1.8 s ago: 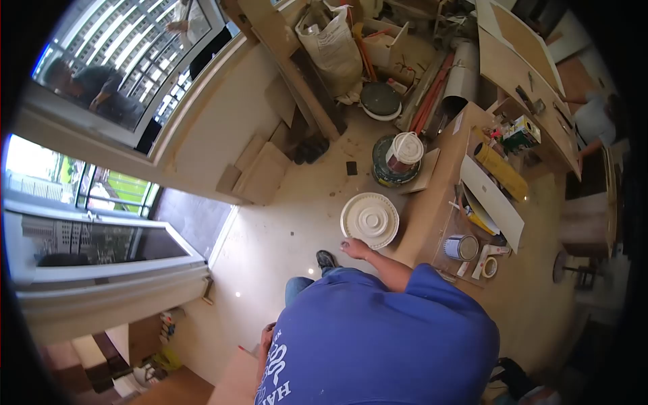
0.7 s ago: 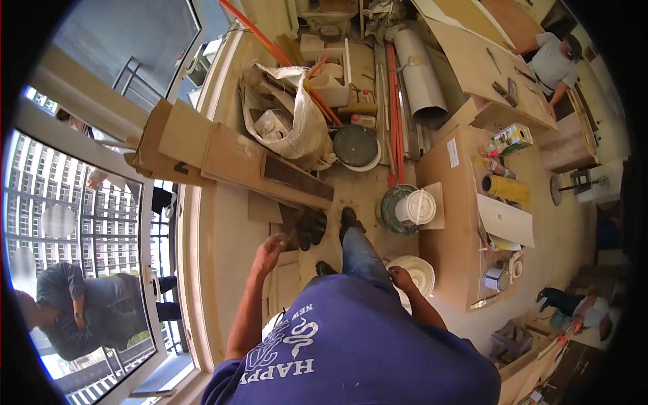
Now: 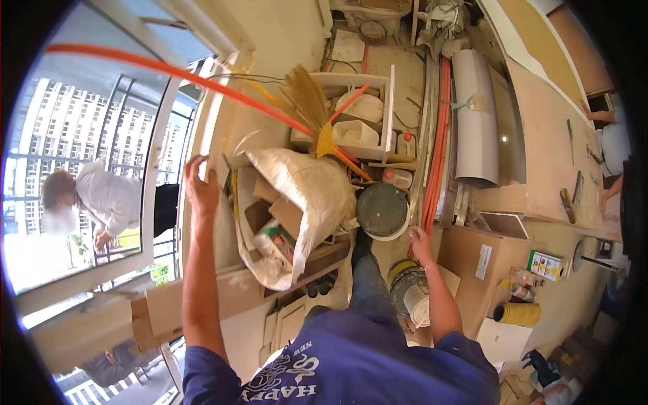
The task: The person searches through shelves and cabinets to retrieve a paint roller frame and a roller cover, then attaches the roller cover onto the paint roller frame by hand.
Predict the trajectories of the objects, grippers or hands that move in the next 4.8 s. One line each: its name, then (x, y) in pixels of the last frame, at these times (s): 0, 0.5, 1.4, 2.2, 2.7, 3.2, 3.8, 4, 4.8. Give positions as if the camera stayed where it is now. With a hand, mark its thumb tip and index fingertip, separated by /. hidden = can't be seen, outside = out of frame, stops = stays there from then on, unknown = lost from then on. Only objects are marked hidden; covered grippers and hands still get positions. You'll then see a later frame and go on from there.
straw broom with orange handle: (322, 134) (322, 134) (328, 135) (323, 163) (311, 153) stops
left hand: (211, 169)/(206, 159) (218, 130)/(195, 111) (218, 135)/(197, 117) (216, 137)/(198, 118) (218, 132)/(203, 109) (224, 129)/(200, 110) (222, 131)/(202, 111) (223, 129)/(203, 110) (226, 125)/(207, 113)
right hand: (410, 234)/(410, 230) (374, 182)/(374, 178) (338, 126)/(333, 132) (320, 150)/(325, 162) (321, 147)/(323, 154) (333, 149)/(334, 153) (352, 116)/(354, 119) (353, 111)/(355, 114) (355, 132)/(359, 134)

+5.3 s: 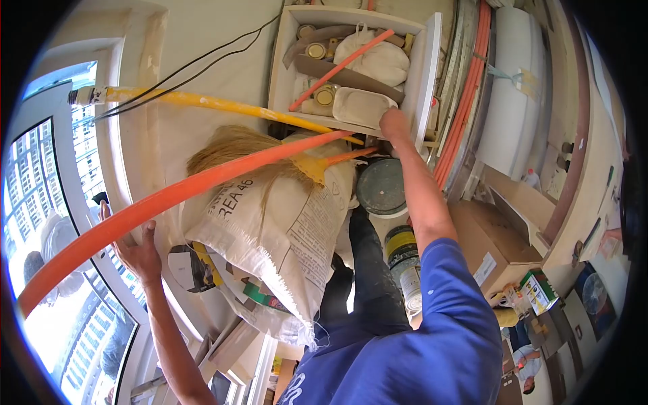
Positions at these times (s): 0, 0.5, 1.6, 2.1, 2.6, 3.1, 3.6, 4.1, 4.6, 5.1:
white rectangular plastic tub: (363, 108) (372, 107) (438, 203) (442, 220) (406, 201) (396, 186) (397, 187) (391, 189) (385, 187) (385, 187)
left hand: (150, 217)/(112, 205) (148, 220)/(107, 213) (149, 226)/(106, 217) (150, 224)/(108, 213) (148, 222)/(112, 212) (146, 219)/(110, 212) (139, 219)/(105, 218) (140, 220)/(105, 219) (142, 222)/(107, 218) (145, 220)/(112, 210)
right hand: (386, 115)/(389, 114) (402, 123)/(404, 122) (445, 237)/(439, 231) (439, 244)/(433, 239) (411, 220)/(409, 217) (410, 202)/(413, 199) (413, 204)/(415, 201) (409, 200)/(412, 200) (409, 198)/(418, 193) (338, 99)/(333, 88)

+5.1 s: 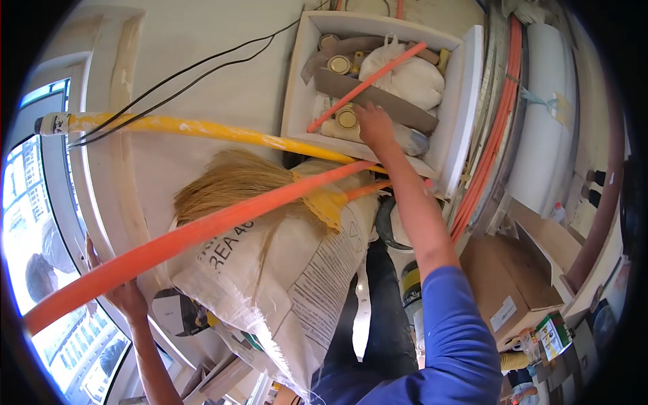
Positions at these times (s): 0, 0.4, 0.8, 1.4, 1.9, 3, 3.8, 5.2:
small tin can with gold lid: (346, 118) (349, 123) (392, 138) (395, 140) stops
short orange pipe: (366, 85) (366, 85) (366, 85) (364, 87) (379, 107) (383, 149) stops
gray-brown sandpaper strip: (377, 99) (377, 99) (377, 99) (377, 99) (373, 101) (369, 137) (372, 143) (372, 143)
knotted white plastic bag: (403, 78) (403, 78) (403, 78) (403, 78) (403, 78) (403, 78) (403, 78) (335, 89)
left hand: (128, 261)/(95, 243) (129, 288)/(121, 280) (121, 261)/(97, 247) (130, 260)/(89, 243) (129, 263)/(89, 245) (128, 263)/(90, 248) (127, 263)/(89, 248) (128, 269)/(95, 251)
right hand: (363, 123)/(357, 110) (358, 122)/(348, 111) (398, 140)/(391, 126) (347, 101)/(345, 101) (355, 101)/(356, 100) (348, 121)/(357, 125) (344, 107)/(343, 106) (318, 90)/(328, 86)

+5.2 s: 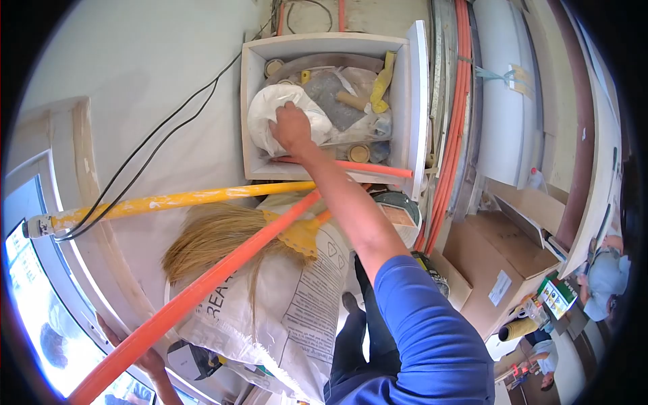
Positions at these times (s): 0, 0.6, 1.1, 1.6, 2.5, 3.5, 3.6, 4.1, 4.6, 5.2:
white rectangular plastic tub: (399, 221) (399, 221) (399, 221) (399, 221) (393, 227) (401, 236) (396, 206) (347, 67) (345, 76) (354, 78)
gray-brown sandpaper strip: (339, 158) (321, 151) (327, 127) stops
left hand: (138, 333)/(105, 322) (133, 327)/(102, 315) (132, 323)/(105, 314) (131, 323)/(103, 313) (127, 320)/(99, 317) (139, 330)/(100, 320) stops
right hand: (270, 124)/(279, 118) (353, 145)/(352, 142) (351, 127)/(347, 113) (366, 224)/(365, 212) (413, 240)/(420, 234) (427, 272)/(421, 273) (425, 249)/(419, 248) (376, 79)/(380, 87) (370, 82)/(378, 84) (415, 168)/(422, 159)

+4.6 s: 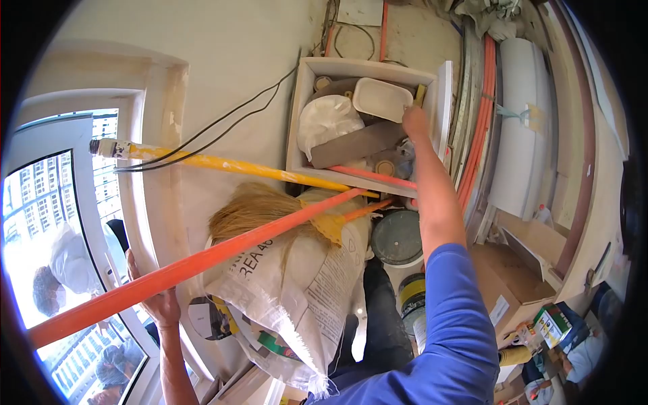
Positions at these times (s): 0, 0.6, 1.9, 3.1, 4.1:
right hand: (403, 109)/(410, 111) (432, 183)/(439, 177) (374, 344)/(382, 332) (373, 323)/(376, 318) (367, 347)/(380, 334)

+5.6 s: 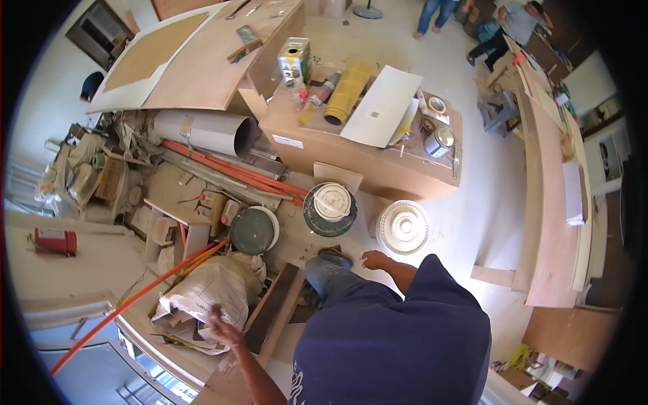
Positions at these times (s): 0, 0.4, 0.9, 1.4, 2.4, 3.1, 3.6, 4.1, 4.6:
left hand: (212, 317)/(215, 310) (297, 316)/(297, 314) (320, 273)/(318, 272) (399, 257)/(393, 257) (519, 325)/(516, 324) (540, 321)/(537, 318) (552, 323)/(550, 321) (565, 333)/(564, 331) (563, 345)/(561, 343)
right hand: (364, 263)/(362, 259) (380, 256)/(378, 254) (440, 315)/(441, 311) (422, 332)/(418, 330) (483, 371)/(479, 373) (516, 368)/(513, 368) (532, 377)/(529, 376) (526, 386)/(522, 385) (520, 385)/(520, 383)

